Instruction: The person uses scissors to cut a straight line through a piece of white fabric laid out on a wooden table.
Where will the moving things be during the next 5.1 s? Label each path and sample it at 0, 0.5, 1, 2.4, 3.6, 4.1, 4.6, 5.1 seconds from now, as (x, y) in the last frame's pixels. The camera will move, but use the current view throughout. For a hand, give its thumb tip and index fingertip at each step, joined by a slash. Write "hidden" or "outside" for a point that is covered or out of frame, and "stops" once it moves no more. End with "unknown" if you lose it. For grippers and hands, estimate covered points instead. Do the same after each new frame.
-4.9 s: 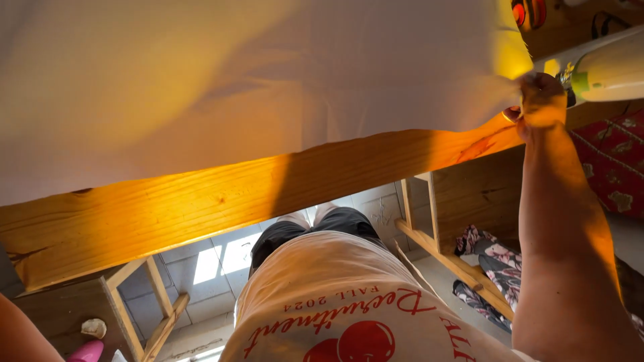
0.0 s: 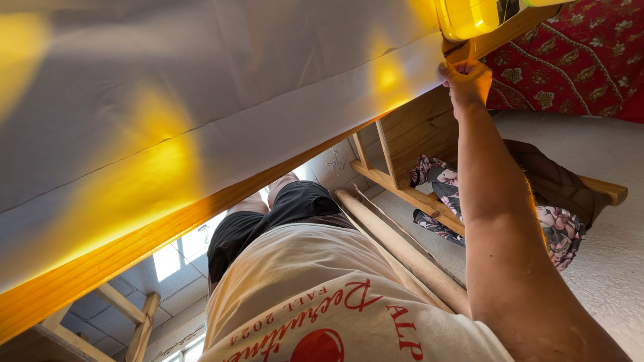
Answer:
white fabric: (216, 101) (211, 103) (191, 120) (171, 96) (144, 51) (186, 51) (185, 70) (173, 83)
right hand: (438, 62)/(450, 72) (439, 65)/(457, 63) (427, 65)/(437, 51) (301, 147)/(280, 85) outside (265, 145)/(259, 75) (364, 90)/(394, 26) (315, 122)/(319, 59)

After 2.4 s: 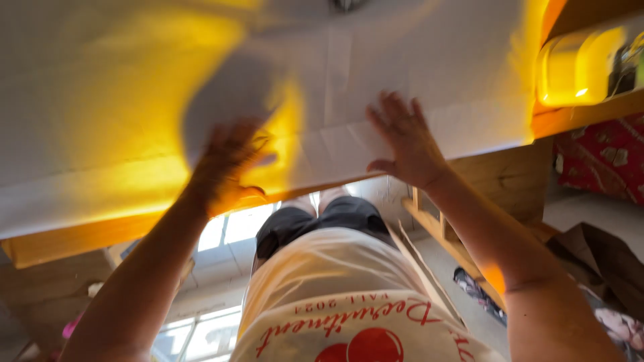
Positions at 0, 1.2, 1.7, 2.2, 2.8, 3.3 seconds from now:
white fabric: (277, 96) (268, 56) (301, 63) (296, 77) (282, 85) (277, 90)
right hand: (369, 167)/(369, 108) outside (338, 157)/(353, 95) (447, 131)/(496, 79) (389, 148)/(411, 93) (381, 143)/(404, 87)

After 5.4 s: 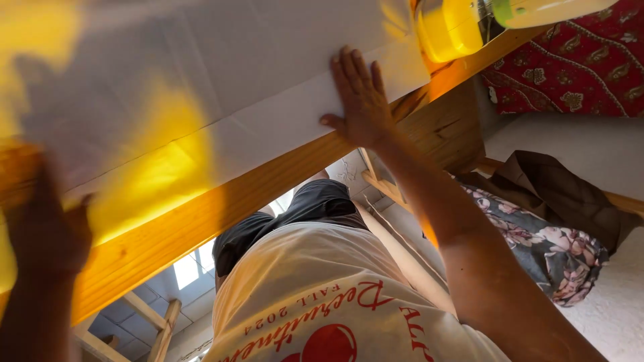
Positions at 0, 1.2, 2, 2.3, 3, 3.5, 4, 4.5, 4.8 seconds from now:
white fabric: (201, 101) (284, 43) (287, 53) (286, 51) (301, 46) (304, 44) (290, 50) (270, 63) (250, 87)
right hand: (317, 118)/(334, 58) (423, 118)/(443, 65) (446, 83)/(455, 81) (449, 82)/(457, 87) (454, 87)/(459, 87) (468, 83)/(470, 72) (474, 88)/(465, 80) (421, 89)/(422, 52) (403, 126)/(417, 59)

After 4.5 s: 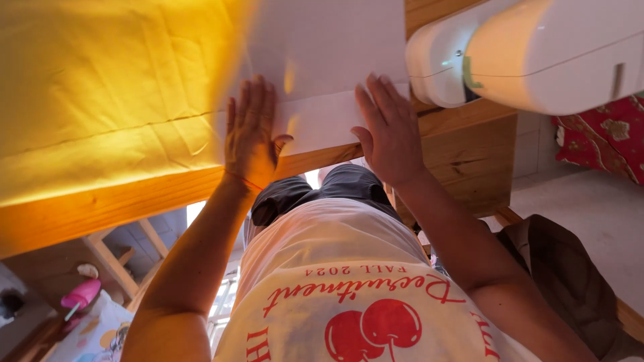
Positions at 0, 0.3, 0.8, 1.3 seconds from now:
white fabric: (196, 80) (184, 98) (156, 118) (142, 117)
left hand: (297, 142)/(277, 91) (287, 164)/(257, 101) (310, 187)/(292, 118) (200, 187)/(167, 138)
right hand: (357, 129)/(361, 92) (346, 159)/(366, 94) (311, 184)/(306, 115) (311, 180)/(308, 120)

